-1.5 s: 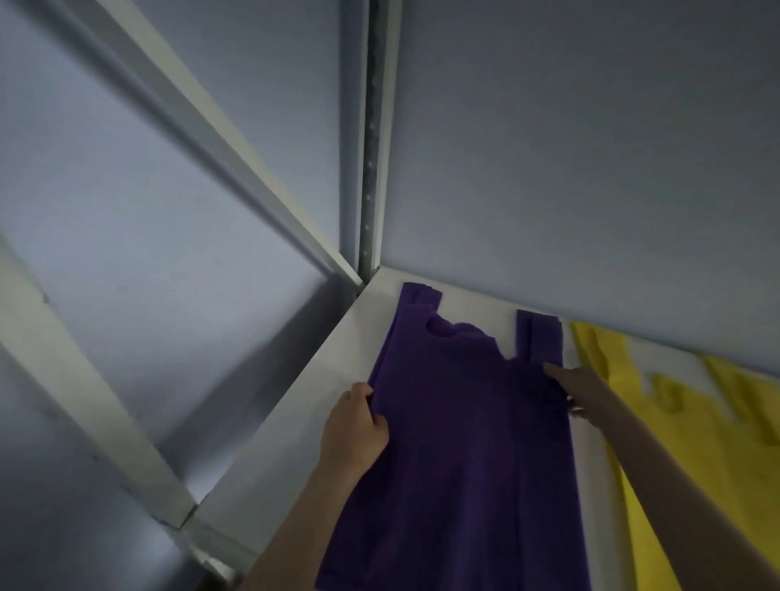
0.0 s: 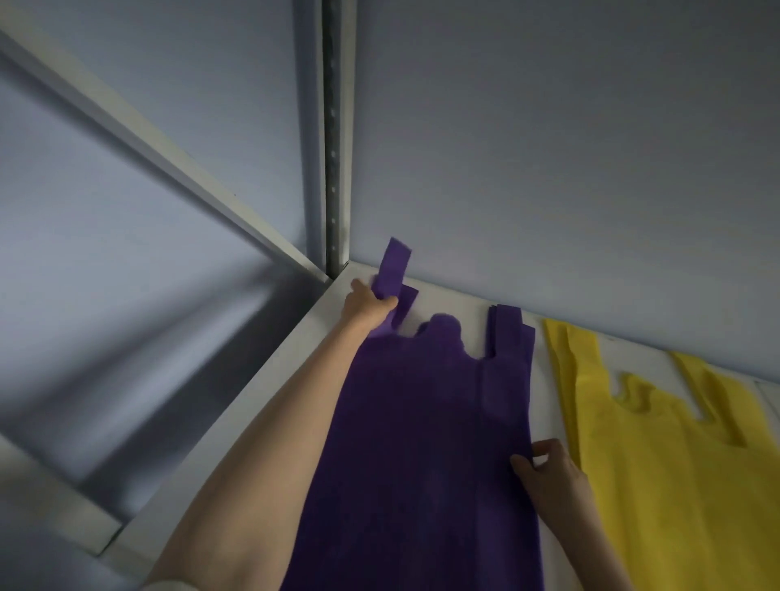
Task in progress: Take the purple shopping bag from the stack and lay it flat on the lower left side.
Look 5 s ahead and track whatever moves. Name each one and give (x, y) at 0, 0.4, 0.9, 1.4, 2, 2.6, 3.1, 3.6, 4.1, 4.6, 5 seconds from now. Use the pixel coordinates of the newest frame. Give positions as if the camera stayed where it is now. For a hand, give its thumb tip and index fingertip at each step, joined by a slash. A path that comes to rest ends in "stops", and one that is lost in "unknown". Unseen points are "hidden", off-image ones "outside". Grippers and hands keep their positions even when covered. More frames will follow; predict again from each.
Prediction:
purple shopping bag: (420, 457) (422, 464) (416, 473) (417, 474) (424, 472) (414, 463) (420, 482) (419, 482) (416, 472) (421, 471) (415, 469)
left hand: (395, 296)/(369, 284) (384, 322)/(360, 316) (368, 334)/(360, 323) (382, 317)/(362, 313) (367, 321)/(346, 308) (336, 409)/(307, 372) outside/(306, 493) outside outside/(441, 554) (281, 554)/(247, 528) (298, 463)/(262, 457)
right hand: (513, 455)/(527, 452) (519, 451)/(528, 462) (508, 496)/(525, 448) (503, 489)/(518, 452) (503, 491)/(516, 455) (510, 496)/(531, 461) (522, 523)/(529, 493) (534, 508)/(525, 490) (548, 509)/(539, 480) (522, 502)/(524, 480) outside/(530, 578)

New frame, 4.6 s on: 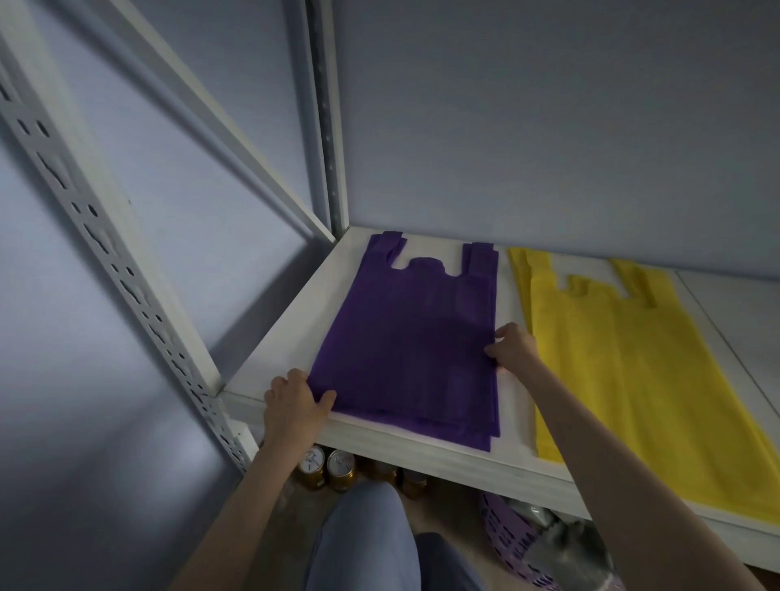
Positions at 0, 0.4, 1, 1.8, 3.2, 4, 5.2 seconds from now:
yellow shopping bags: (628, 378) (628, 378) (628, 378) (607, 389) (620, 391) (619, 378) outside
left hand: (331, 388)/(306, 382) (333, 341)/(307, 348) (330, 337)/(306, 325) (528, 347)/(511, 330) (525, 347)/(505, 318) (522, 370)/(513, 345) unknown
right hand: (490, 351)/(493, 341) (481, 396)/(497, 390) (479, 418)/(487, 378) (744, 468)/(765, 461) (742, 458)/(745, 417) (730, 443)/(747, 428) unknown

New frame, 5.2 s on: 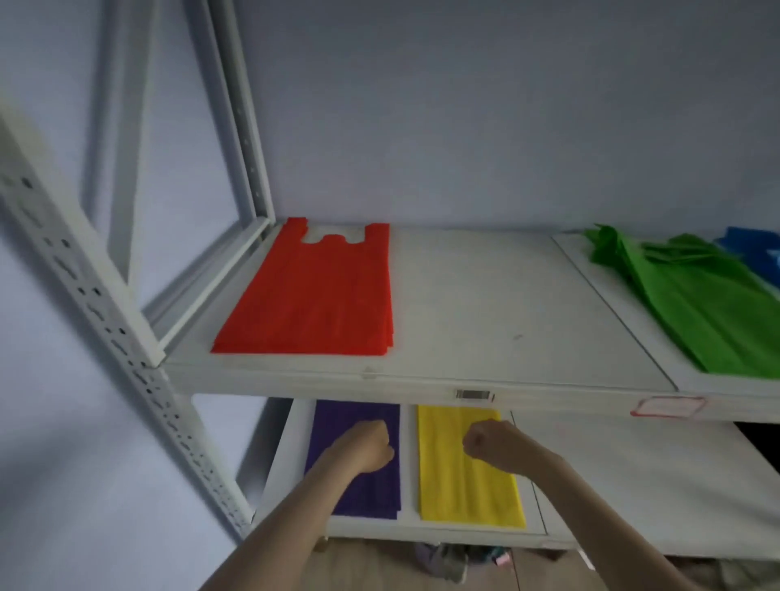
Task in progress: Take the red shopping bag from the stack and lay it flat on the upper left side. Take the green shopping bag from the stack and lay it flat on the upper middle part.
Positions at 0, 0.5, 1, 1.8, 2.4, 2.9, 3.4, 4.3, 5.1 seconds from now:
red shopping bags: (319, 292) (319, 292) (315, 293) (320, 293) (525, 197) stops
green shopping bags: (713, 305) (713, 305) (713, 305) (713, 305) (713, 305) (713, 305) outside outside outside
left hand: (388, 444)/(377, 444) (302, 346)/(293, 366) (252, 283)/(236, 278) (260, 290)/(243, 281) (342, 270)/(330, 266) (525, 269)/(510, 266) (657, 280)/(622, 271) (636, 246)/(604, 255) (616, 250)/(585, 250)
right hand: (467, 445)/(463, 456) (434, 327)/(433, 341) (377, 256)/(380, 260) (376, 263)/(395, 263) (424, 265)/(421, 263) (599, 261)/(587, 253) (744, 284)/(732, 288) (734, 275)/(737, 284) (766, 301)/(772, 304)

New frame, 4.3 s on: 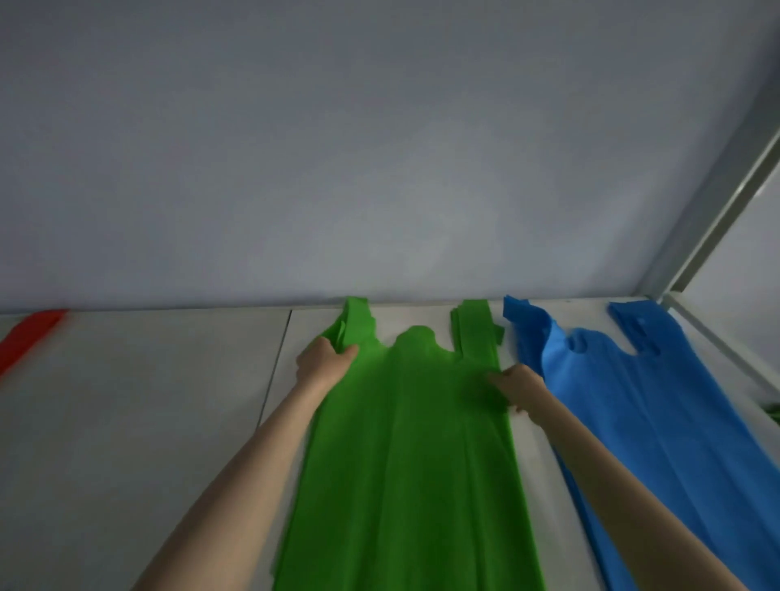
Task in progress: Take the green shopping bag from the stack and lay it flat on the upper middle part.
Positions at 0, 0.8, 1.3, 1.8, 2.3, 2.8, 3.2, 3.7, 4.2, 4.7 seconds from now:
green shopping bags: (412, 457) (409, 469) (408, 475) (415, 480) (418, 482) (418, 482) (418, 482) (422, 477) stops
left hand: (355, 344)/(328, 351) (349, 340)/(322, 337) (365, 348)/(354, 351) (355, 362)/(346, 359) (356, 378)/(343, 361) (365, 378)/(354, 367) (345, 391)/(320, 412) (340, 393)/(337, 367) (340, 352)/(335, 354) (351, 335)/(354, 339)
right hand: (487, 377)/(501, 382) (493, 438)/(515, 431) (494, 449)/(509, 453) (493, 442)/(506, 447) stops

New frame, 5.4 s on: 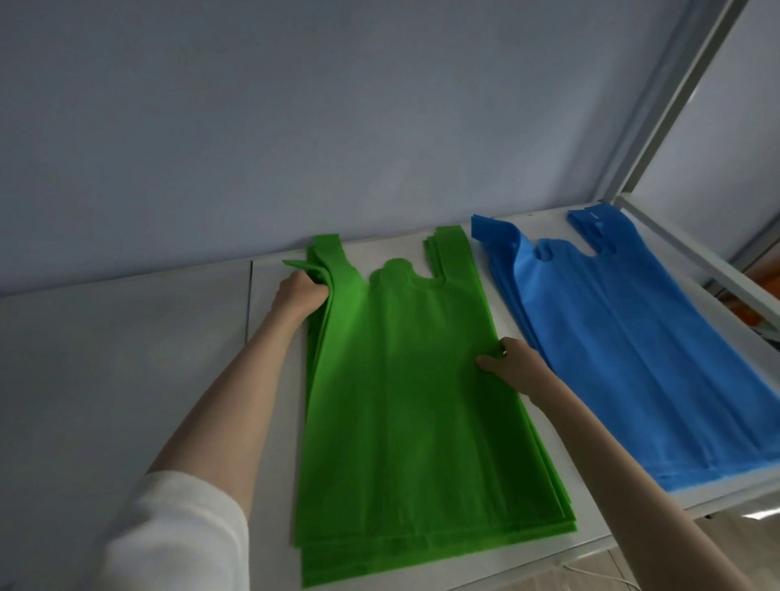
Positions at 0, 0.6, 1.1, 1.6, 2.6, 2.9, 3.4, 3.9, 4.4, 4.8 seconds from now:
green shopping bags: (414, 396) (414, 394) (414, 395) (414, 394) (416, 401) (417, 402) (414, 400) (413, 399) (422, 406) (424, 410)
left hand: (324, 288)/(315, 289) (332, 269)/(327, 251) (334, 286)/(336, 276) (337, 290)/(333, 284) (330, 290)/(320, 286) (312, 293)/(286, 291) (325, 294)/(297, 274) (325, 315)/(293, 303) (346, 501)/(300, 476) (331, 528)/(304, 497)
right hand: (478, 355)/(492, 353) (478, 355)/(493, 353) (478, 354)/(494, 353) (478, 355)/(493, 353) (482, 356)/(499, 342) (484, 357)/(499, 342) (482, 357)/(498, 346) (505, 375)/(508, 359) (472, 328)/(484, 316) (450, 295)/(458, 290)

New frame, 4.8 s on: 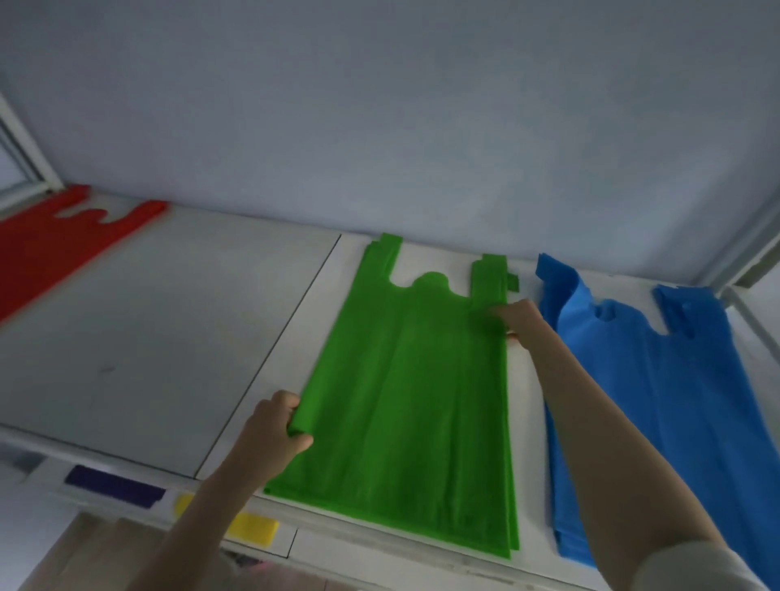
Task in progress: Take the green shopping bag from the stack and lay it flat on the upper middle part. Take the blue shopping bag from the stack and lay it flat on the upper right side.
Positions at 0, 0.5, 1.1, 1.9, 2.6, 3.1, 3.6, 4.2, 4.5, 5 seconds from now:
green shopping bags: (414, 390) (413, 384) (415, 388) (415, 368) stops
blue shopping bags: (658, 420) (658, 420) (658, 420) (658, 420) (683, 441) (659, 445) (660, 446) (660, 444) (670, 435) (660, 439)
left hand: (303, 442)/(296, 412) (310, 437)/(307, 399) (310, 439)/(303, 400) (505, 417)/(487, 388) (577, 459)/(546, 425) (585, 300)/(553, 300) (567, 301)/(528, 295) (577, 296)/(545, 299) (573, 297)/(567, 273) (552, 307)/(515, 290)
right hand: (487, 314)/(499, 314) (476, 275)/(485, 285) (493, 279)/(490, 282) (657, 334)/(647, 335) (716, 352)/(717, 357) (716, 371)/(727, 361) (715, 378)/(725, 366) (720, 379)/(728, 364) (723, 379)/(732, 363) (752, 437)/(759, 422)

